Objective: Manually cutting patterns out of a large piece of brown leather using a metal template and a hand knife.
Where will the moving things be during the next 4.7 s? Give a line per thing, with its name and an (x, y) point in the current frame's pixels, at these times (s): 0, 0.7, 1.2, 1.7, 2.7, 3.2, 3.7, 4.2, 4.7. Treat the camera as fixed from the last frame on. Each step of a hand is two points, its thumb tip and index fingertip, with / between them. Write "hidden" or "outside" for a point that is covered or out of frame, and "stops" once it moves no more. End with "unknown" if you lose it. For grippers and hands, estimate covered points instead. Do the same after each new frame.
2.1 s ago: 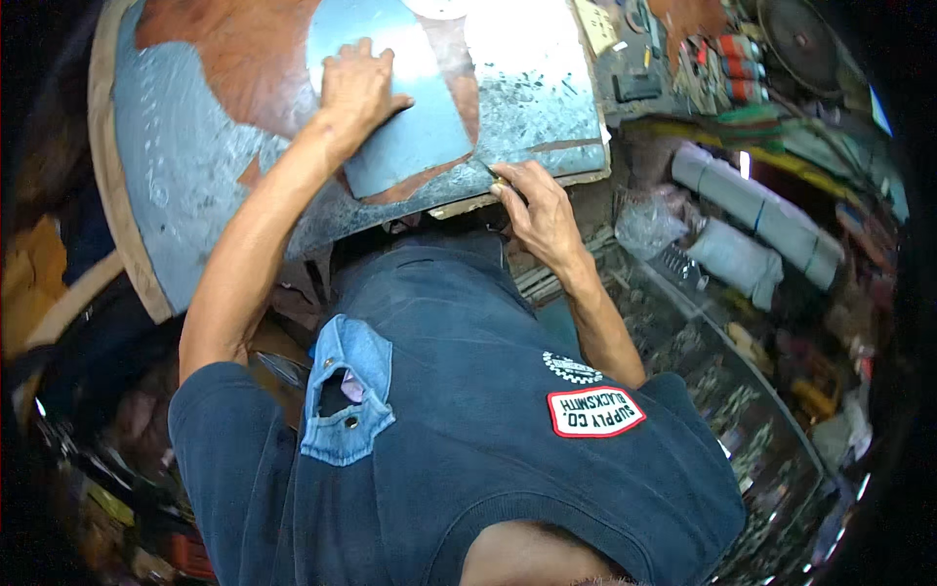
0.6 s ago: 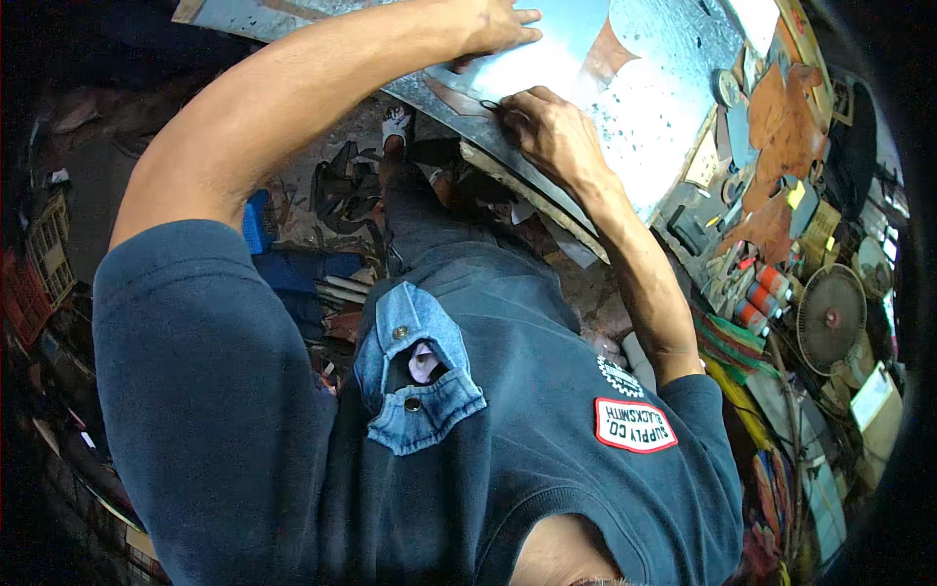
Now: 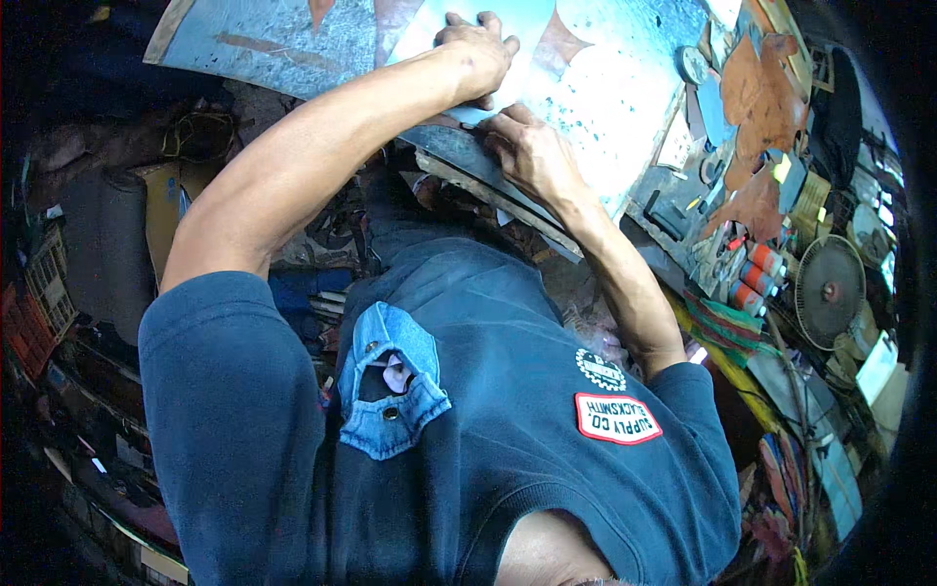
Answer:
rounded metal template: (490, 44) (490, 44) (490, 44) (490, 44) (494, 10) outside outside stops
metal hand knife: (476, 130) (519, 132) (513, 167) (505, 206) (477, 144) (618, 207) (697, 169) (697, 174) (698, 178)
rounded brown leather cutout: hidden hidden hidden hidden (453, 87) (548, 84) (606, 74) (715, 76) (769, 117)
stack of rounded brown leather cutouts: hidden hidden hidden hidden hidden hidden hidden (774, 101) (737, 67)
left hand: (482, 96)/(507, 38) (481, 105)/(508, 43) (422, 122)/(441, 73) (403, 126)/(423, 81) (407, 78)/(446, 35) (372, 34)/outside (576, 25)/(590, 26) (684, 48)/(678, 27) (729, 59)/(728, 42)
right hand: (499, 141)/(488, 126) (543, 144)/(524, 129) (506, 196)/(510, 169) (490, 230)/(498, 197) (517, 103)/(516, 103) (600, 194)/(606, 177) (680, 158)/(689, 155) (708, 151)/(702, 146) (746, 148)/(752, 142)

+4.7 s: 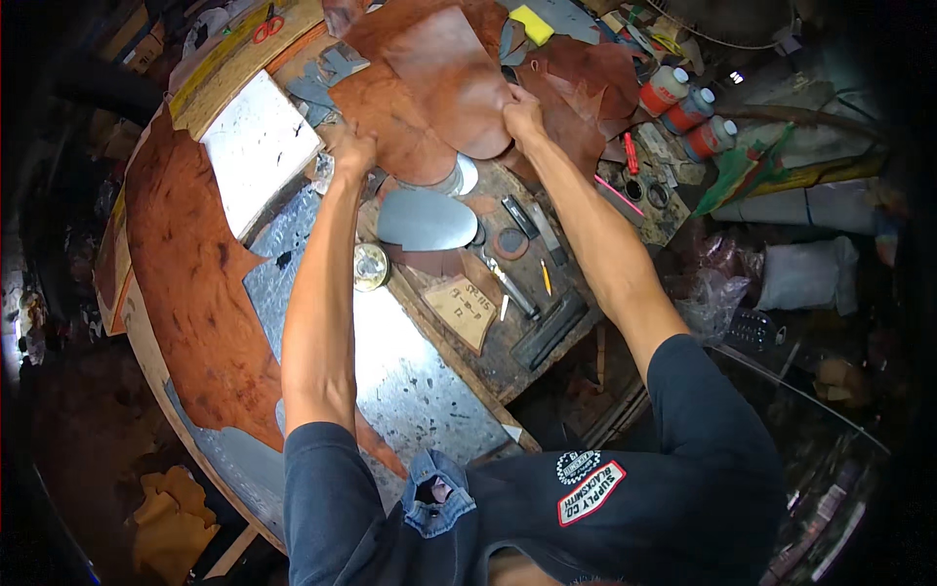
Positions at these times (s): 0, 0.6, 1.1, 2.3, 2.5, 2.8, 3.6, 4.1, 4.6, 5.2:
rounded brown leather cutout: (454, 76) (479, 86) (435, 75) (380, 414) (377, 418) (377, 418) (377, 418) (374, 414) (361, 426) (377, 401)
stack of rounded brown leather cutouts: (388, 120) (417, 126) (359, 136) (311, 422) (312, 439) stops
small white chalk stick: (504, 308) (504, 308) (504, 308) (504, 308) (504, 308) (474, 344) (402, 428) (408, 441) (404, 427) (448, 411)
left hand: (380, 127)/(362, 114) (386, 126)/(383, 132) (343, 140)/(330, 113) (296, 430)/(281, 407) (293, 437)/(274, 423) (425, 464)/(382, 440) (440, 459)/(412, 448) (433, 461)/(423, 458) (367, 471)/(369, 460) (439, 456)/(424, 449)
right hand: (509, 103)/(504, 86) (511, 94)/(530, 96) (498, 77)/(495, 50) (441, 408)/(447, 374) (473, 375)/(469, 359) (521, 274)/(528, 270) (409, 425)/(401, 419) (414, 429)/(405, 425) (414, 423)/(408, 418) (446, 403)/(437, 393)

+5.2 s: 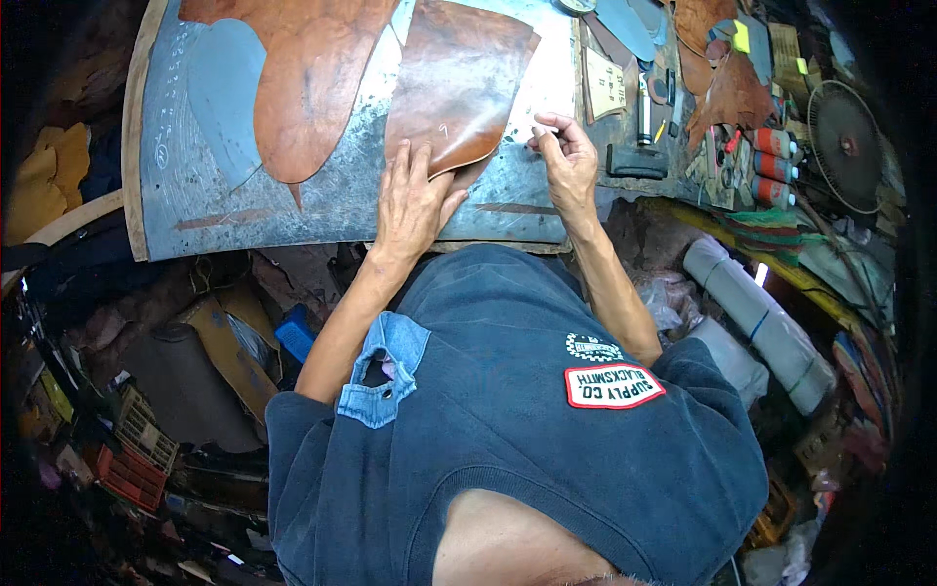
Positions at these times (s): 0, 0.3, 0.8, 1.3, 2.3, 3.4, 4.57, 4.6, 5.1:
rounded brown leather cutout: (458, 81) (422, 93) (434, 84) (453, 86) stops
stack of rounded brown leather cutouts: (310, 91) (310, 91) (310, 91) (310, 91) (318, 70) (327, 59) (325, 80) (322, 80) (331, 81)
small white chalk stick: (533, 141) (461, 134) (455, 145) (304, 94) (308, 103) (351, 73) (318, 106) (336, 96) (521, 126)
left hand: (458, 192)/(444, 175) (387, 150)/(388, 151) (388, 151)/(386, 138) (350, 156)/(322, 129) (288, 132)/(283, 102) (322, 142)/(316, 123) (256, 123)/(261, 119) (261, 123)/(263, 112) (300, 84)/(276, 49)
right hand: (537, 131)/(533, 118) (478, 138)/(472, 127) (476, 150)/(469, 142) (331, 89)/(330, 81) (344, 102)/(341, 98) (387, 67)/(387, 58) (355, 103)/(351, 103) (375, 95)/(371, 95) (528, 128)/(530, 120)

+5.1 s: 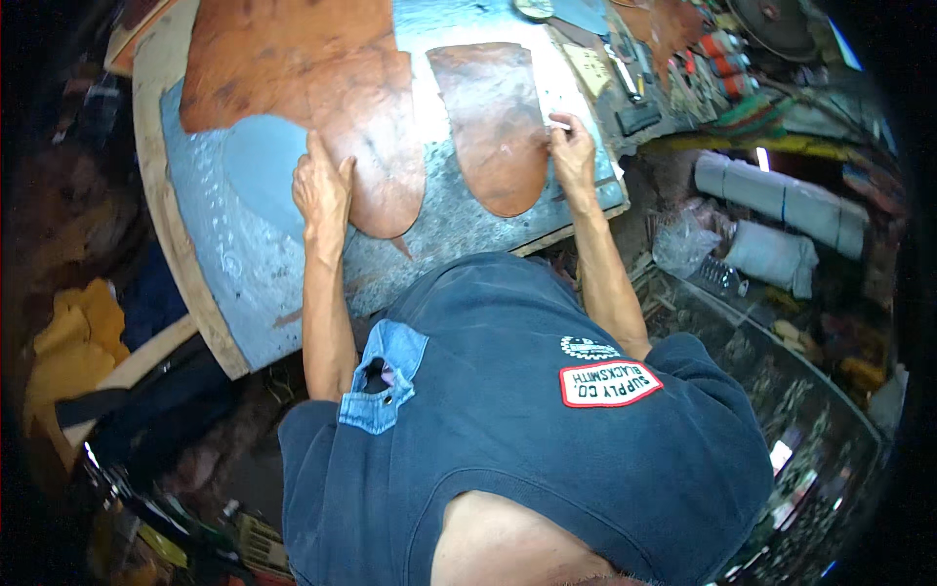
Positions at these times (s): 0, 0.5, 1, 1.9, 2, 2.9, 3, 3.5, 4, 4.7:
stack of rounded brown leather cutouts: (373, 146) (405, 128) (487, 117) (484, 109) (484, 113) (454, 99) (451, 87) (457, 112) (483, 101) (454, 119)
small white chalk stick: (558, 126) (572, 132) (571, 130) (546, 122) (544, 126) (612, 73) (620, 76) stops
left hand: (350, 157)/(313, 132) (411, 111)/(397, 103) (474, 146)/(446, 110) (471, 128)/(448, 97) (467, 121)/(435, 94) (458, 81)/(445, 56) (452, 70)/(439, 44) (467, 119)/(475, 84) (489, 109)/(499, 78) (395, 195)/(380, 177)
right hand: (555, 126)/(552, 119) (580, 135)/(583, 129) (574, 132)/(567, 119) (552, 127)/(544, 119) (546, 130)/(539, 122) (600, 86)/(600, 71) (592, 90)/(588, 74) (515, 91)/(514, 44) (528, 84)/(518, 62) (537, 88)/(519, 68)

